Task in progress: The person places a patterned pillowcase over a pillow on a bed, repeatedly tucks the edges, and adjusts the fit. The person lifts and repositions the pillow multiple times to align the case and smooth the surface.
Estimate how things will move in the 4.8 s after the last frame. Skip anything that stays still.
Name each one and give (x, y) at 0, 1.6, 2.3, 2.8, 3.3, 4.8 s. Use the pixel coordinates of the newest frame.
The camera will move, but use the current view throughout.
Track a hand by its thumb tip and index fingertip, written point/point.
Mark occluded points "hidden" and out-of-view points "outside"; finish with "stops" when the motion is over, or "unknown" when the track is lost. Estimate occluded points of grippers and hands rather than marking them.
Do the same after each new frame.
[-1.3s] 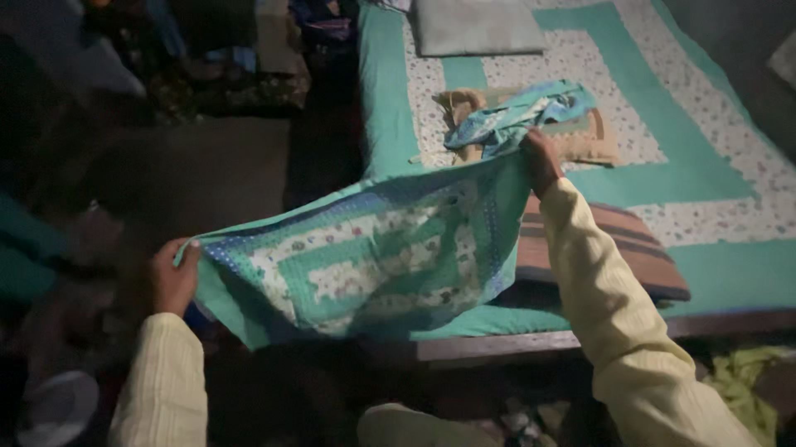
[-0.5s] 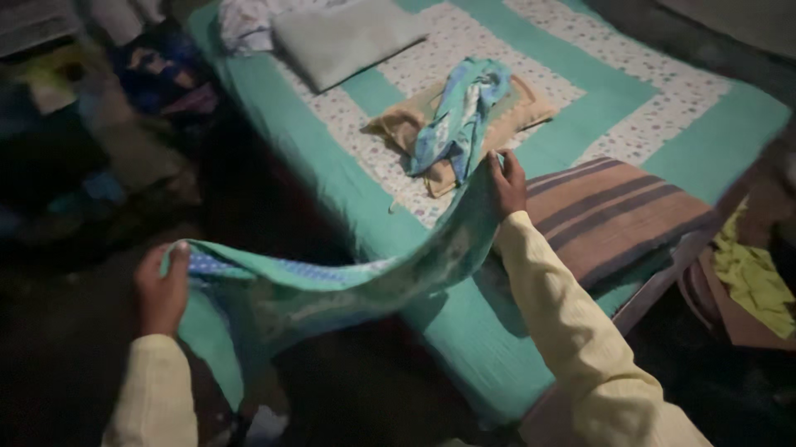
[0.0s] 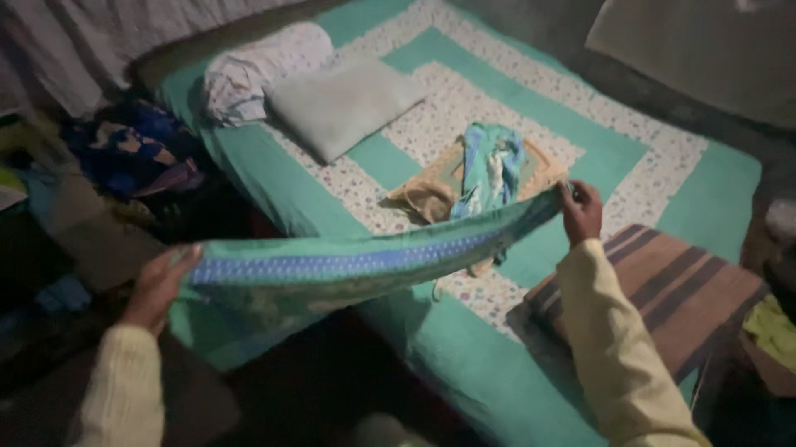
green patterned pillowcase: (367, 271) (375, 73) (378, 111) (375, 115) (374, 112) (379, 165)
plain grey pillow: (345, 106) (345, 106) (345, 106) (345, 106) (345, 106) (365, 121)
left hand: (196, 257)/(208, 256) (292, 101)/(297, 107) (292, 121)/(297, 121) (284, 126)/(284, 129) (329, 112)/(324, 102) (381, 126)/(381, 117)
right hand: (561, 184)/(568, 182) outside (355, 151)/(366, 162) (369, 171)/(373, 181) (375, 164)/(390, 181) (405, 175)/(427, 179)

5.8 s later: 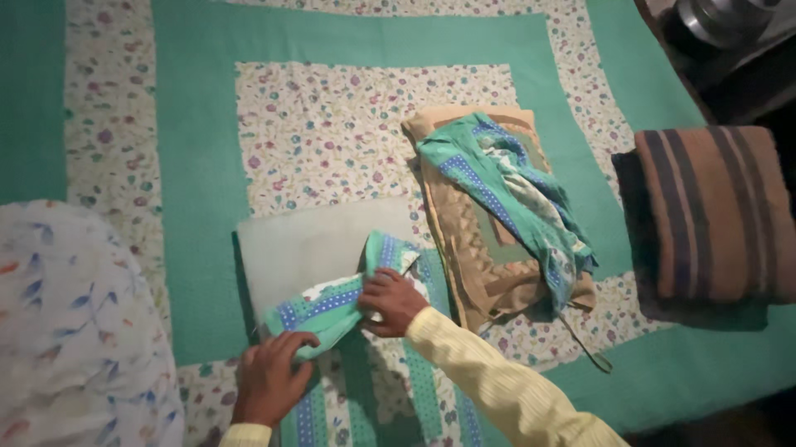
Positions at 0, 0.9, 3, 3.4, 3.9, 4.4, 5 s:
green patterned pillowcase: (367, 348) (377, 397) (205, 154) stops
green patterned pillowcase: (512, 196) (512, 196) (506, 186) (501, 181) (467, 228) (465, 254) (445, 313)
left hand: (309, 363)/(313, 342) (296, 399)/(289, 395) (262, 278)/(248, 269) (384, 345)/(383, 338) (436, 322)/(420, 300) (462, 315)/(465, 300) (447, 391)/(446, 377)
right hand: (366, 326)/(364, 307) (436, 349)/(445, 334) (520, 260)/(546, 256) (510, 252)/(516, 248) (444, 309)/(447, 285) (446, 354)/(475, 313) (476, 394)/(484, 364)

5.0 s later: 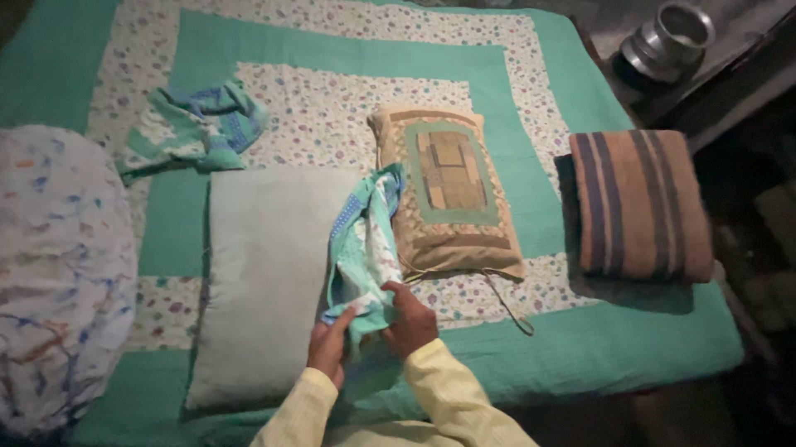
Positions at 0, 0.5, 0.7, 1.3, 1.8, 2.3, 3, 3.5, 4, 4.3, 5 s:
green patterned pillowcase: (367, 255) (331, 229) (309, 201) outside (301, 190) (295, 269) (311, 277) (312, 290) (307, 298) (302, 296) (303, 291)
left hand: (353, 307)/(359, 304) (232, 220)/(235, 216) (171, 175)/(174, 157) outside (206, 282)/(204, 284) (219, 385)/(209, 390) (241, 312)/(222, 302) (256, 220)/(255, 220) (226, 210)/(222, 217) (224, 228)/(224, 241) (239, 346)/(228, 352)
right hand: (380, 315)/(386, 287) (451, 254)/(448, 231) (456, 212)/(444, 192) outside (395, 257)/(387, 236) (398, 353)/(385, 331) (376, 347)/(402, 324) (364, 340)/(390, 308) (379, 298)/(395, 295) (370, 291)/(384, 282) (394, 355)/(409, 355)

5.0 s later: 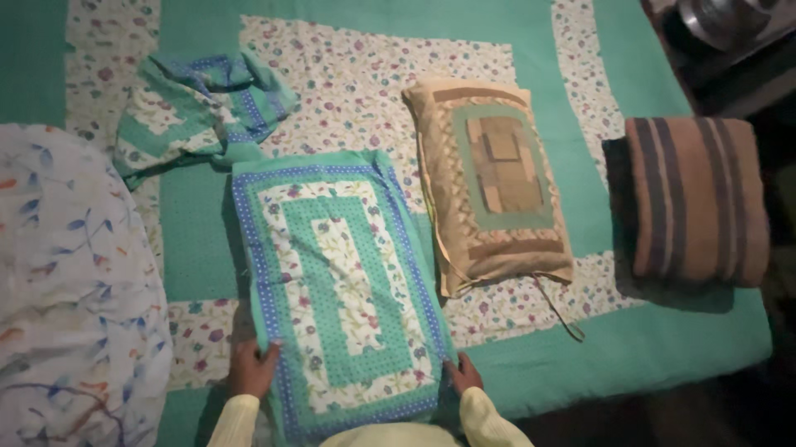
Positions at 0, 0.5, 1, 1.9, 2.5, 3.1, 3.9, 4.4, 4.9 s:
green patterned pillowcase: (342, 286) (337, 288) (333, 279) (328, 260) (333, 290) (345, 159) (297, 166) (281, 118) (278, 119)
left hand: (280, 347)/(267, 351) (289, 412)/(257, 404) (277, 399)/(253, 399) (348, 356)/(347, 344) (270, 397)/(274, 405) (146, 125)/(177, 112) (231, 204)/(229, 205) (293, 203)/(280, 188) (265, 141)/(262, 142)
right hand: (441, 354)/(452, 350) (440, 371)/(450, 364) (438, 369)/(449, 361) (391, 377)/(384, 360) (468, 359)/(468, 357) (566, 106)/(539, 95) (398, 165)/(402, 168) (376, 205)/(382, 187) (368, 222)/(379, 199)

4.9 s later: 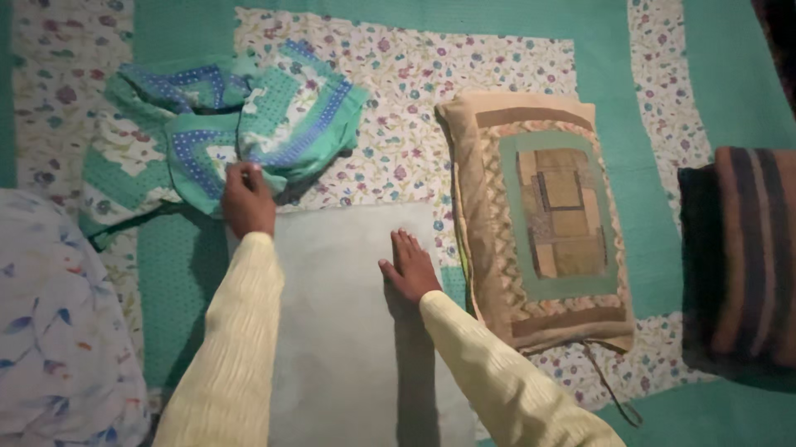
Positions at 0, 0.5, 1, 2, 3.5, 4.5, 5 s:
green patterned pillowcase: (274, 134) (297, 210) (300, 219) (305, 269) (270, 54) (303, 153) (343, 162)
plain grey pillow: (348, 329) (348, 329) (348, 329) (348, 329) (348, 329) (364, 329) (385, 361)
left hand: (256, 168)/(252, 168) (279, 351)/(272, 340) (352, 378)/(326, 349) (316, 401)/(309, 385) (182, 177)/(177, 155) (237, 275)/(228, 273) (276, 242)/(258, 236)
right hand: (382, 263)/(397, 232) (346, 306)/(343, 298) (355, 357)/(351, 351) (365, 367)/(404, 320) (405, 143)/(403, 135) (449, 252)/(444, 235) (465, 254)/(461, 236)

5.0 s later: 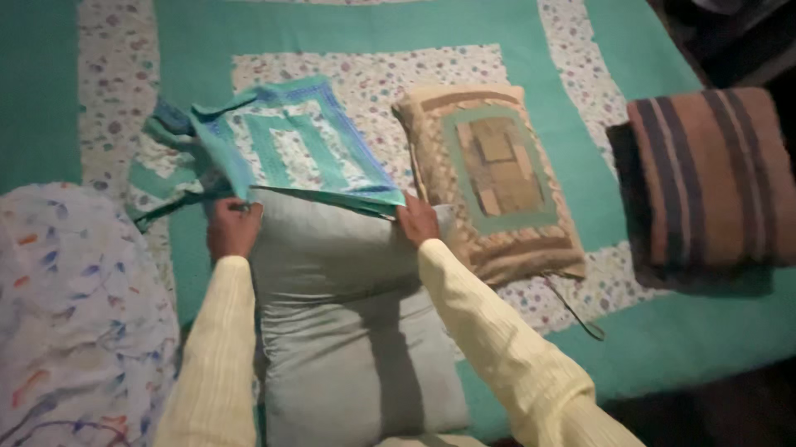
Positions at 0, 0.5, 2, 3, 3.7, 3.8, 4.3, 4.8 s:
green patterned pillowcase: (298, 147) (293, 154) (269, 158) (272, 169) (275, 175) (271, 172) (278, 182) (279, 177)
left hand: (252, 205)/(240, 204) (225, 208)/(224, 208) (237, 246)/(226, 240) (251, 289)/(225, 275) (371, 284)/(363, 243) (370, 267)/(354, 221) (366, 267)/(362, 241) (351, 263)/(334, 239)
right hand: (402, 204)/(399, 194) (400, 216)/(399, 211) (356, 216)/(359, 213) (308, 221)/(303, 212) (363, 197)/(365, 197) (362, 196)/(364, 197) (411, 195)/(410, 183) (403, 223)/(405, 214)

